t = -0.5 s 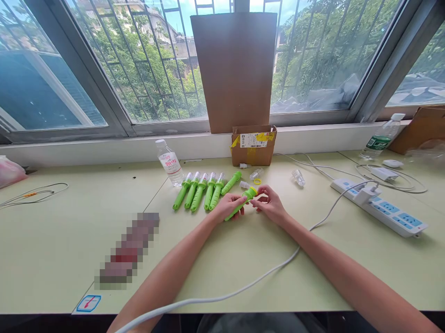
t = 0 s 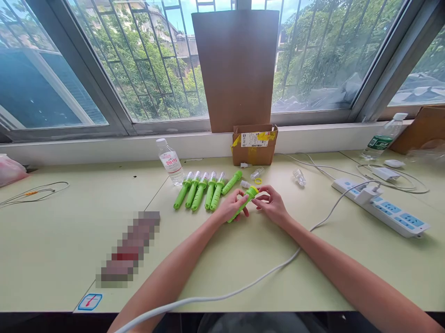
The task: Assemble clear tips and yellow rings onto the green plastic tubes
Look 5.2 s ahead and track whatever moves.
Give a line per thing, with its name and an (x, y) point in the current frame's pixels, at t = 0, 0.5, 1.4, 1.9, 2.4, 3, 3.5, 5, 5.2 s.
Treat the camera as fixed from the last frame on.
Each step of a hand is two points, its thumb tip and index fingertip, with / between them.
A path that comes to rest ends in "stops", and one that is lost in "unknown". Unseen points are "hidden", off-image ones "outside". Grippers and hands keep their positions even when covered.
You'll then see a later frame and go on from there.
left hand: (250, 196)/(249, 199) (252, 201)/(251, 204) (252, 201)/(245, 202) (251, 198)/(252, 204) (251, 198)/(248, 204) (251, 197)/(251, 205) (254, 204)/(244, 200) (251, 198)/(248, 204) (250, 196)/(249, 205)

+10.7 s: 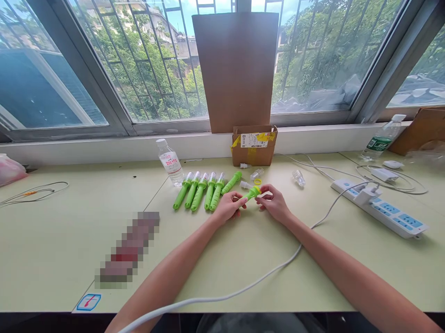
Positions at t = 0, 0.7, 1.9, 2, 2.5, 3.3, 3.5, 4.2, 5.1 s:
left hand: (250, 198)/(244, 201) (249, 197)/(245, 202) (251, 199)/(250, 208) (251, 199)/(250, 207) (251, 198)/(251, 204) stops

